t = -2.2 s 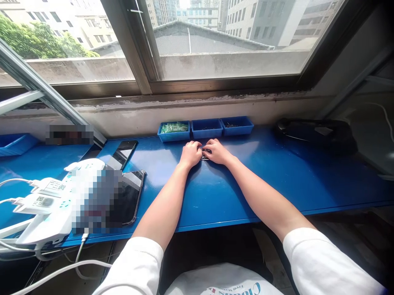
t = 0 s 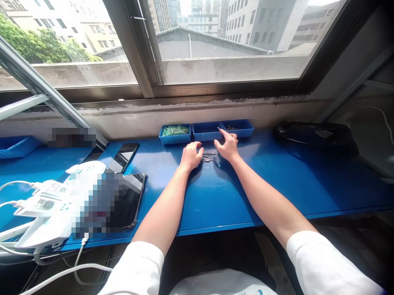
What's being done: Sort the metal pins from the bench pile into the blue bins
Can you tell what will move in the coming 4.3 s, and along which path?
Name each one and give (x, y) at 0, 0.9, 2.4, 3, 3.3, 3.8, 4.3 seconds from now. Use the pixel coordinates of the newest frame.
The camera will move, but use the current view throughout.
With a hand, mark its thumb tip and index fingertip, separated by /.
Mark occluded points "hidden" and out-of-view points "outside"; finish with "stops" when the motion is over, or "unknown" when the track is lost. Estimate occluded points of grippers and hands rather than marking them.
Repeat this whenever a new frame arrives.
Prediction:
right hand: (216, 141)/(219, 130) (216, 146)/(221, 129) (228, 136)/(225, 133) (222, 144)/(222, 139) (221, 143)/(223, 138) (221, 143)/(222, 141) (225, 145)/(226, 144)

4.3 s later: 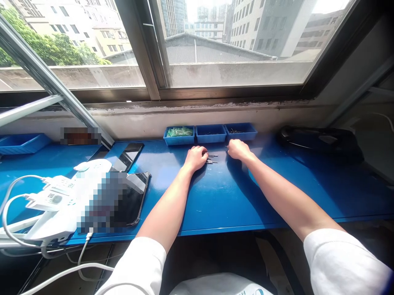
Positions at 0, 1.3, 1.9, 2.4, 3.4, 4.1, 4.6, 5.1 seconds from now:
dark metal pin: (213, 157) (209, 155) (210, 149) (209, 149) hidden hidden hidden hidden
left hand: (207, 153)/(208, 154) (204, 152)/(207, 152) (209, 152)/(211, 151) (206, 150)/(209, 152) (207, 152)/(207, 150) (207, 151)/(208, 151) (215, 155)/(215, 152) (210, 149)/(213, 149)
right hand: (229, 147)/(229, 146) (213, 153)/(212, 153) (211, 148)/(210, 150) (211, 150)/(211, 151) (227, 143)/(232, 130) (209, 156)/(208, 156) (215, 154)/(211, 155) (212, 148)/(211, 150)

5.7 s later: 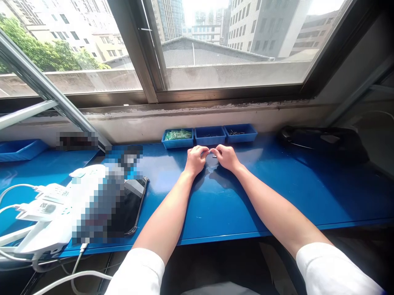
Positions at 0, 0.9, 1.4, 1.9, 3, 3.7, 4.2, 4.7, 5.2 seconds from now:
left hand: (209, 152)/(210, 151) (204, 148)/(203, 144) (204, 151)/(202, 146) (202, 153)/(205, 152) (207, 153)/(210, 153) (204, 153)/(205, 151) (200, 154)/(205, 148) (194, 146)/(195, 142) (198, 144)/(200, 145)
right hand: (211, 150)/(215, 156) (215, 146)/(214, 147) (230, 141)/(234, 130) (219, 154)/(217, 154) (213, 150)/(213, 152) (227, 146)/(232, 131) (206, 159)/(203, 148) (194, 172)/(195, 152) (202, 161)/(198, 159)

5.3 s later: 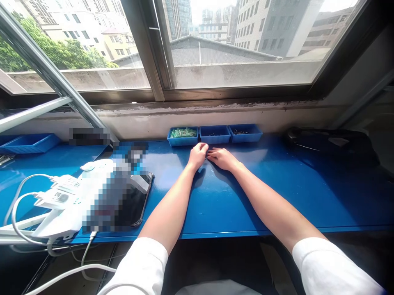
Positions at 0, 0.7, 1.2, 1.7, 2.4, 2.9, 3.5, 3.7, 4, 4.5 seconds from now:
left hand: (207, 146)/(209, 146) (212, 148)/(214, 148) (214, 151)/(215, 150) (212, 148)/(211, 144) (208, 151)/(210, 147) (206, 151)/(210, 148) (211, 154)/(213, 153) (212, 154)/(213, 150) stops
right hand: (209, 158)/(204, 157) (213, 150)/(211, 152) (215, 146)/(219, 156) (218, 142)/(217, 147) (216, 145)/(221, 132) (212, 157)/(215, 154) (215, 154)/(215, 155) (215, 152)/(215, 153) (215, 149)/(215, 152) (218, 145)/(218, 148)

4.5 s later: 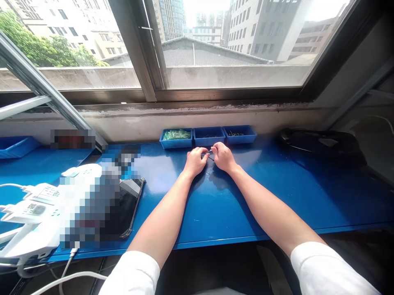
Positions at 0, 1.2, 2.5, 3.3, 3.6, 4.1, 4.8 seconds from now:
left hand: (208, 154)/(209, 153) (204, 156)/(203, 154) (207, 156)/(207, 156) (204, 150)/(206, 151) (204, 150)/(207, 151) (205, 157)/(200, 155) (204, 154)/(203, 156)
right hand: (213, 147)/(212, 150) (224, 147)/(230, 134) (211, 155)/(210, 157) (208, 153)/(208, 152) (209, 152)/(207, 151) (213, 150)/(215, 134) (216, 148)/(213, 146)

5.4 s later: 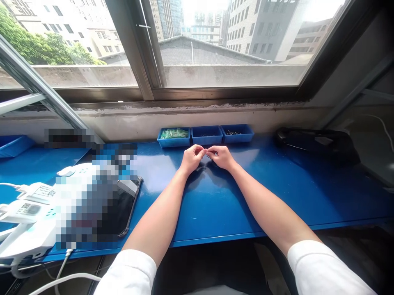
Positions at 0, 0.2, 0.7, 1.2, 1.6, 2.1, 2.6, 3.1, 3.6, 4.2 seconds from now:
left hand: (207, 151)/(205, 152) (206, 152)/(206, 152) (207, 153)/(206, 152) (205, 154)/(206, 151) (209, 158)/(208, 151) (209, 159)/(208, 159) (205, 153)/(205, 154) (205, 153)/(205, 155) (207, 155)/(202, 151) (207, 157)/(203, 154)
right hand: (207, 153)/(206, 154) (207, 152)/(206, 151) (207, 154)/(204, 150) (207, 152)/(211, 134) (207, 151)/(211, 136) (211, 155)/(209, 157) (209, 153)/(206, 154) (208, 151)/(207, 149) (221, 141)/(228, 127) (225, 144)/(232, 130)

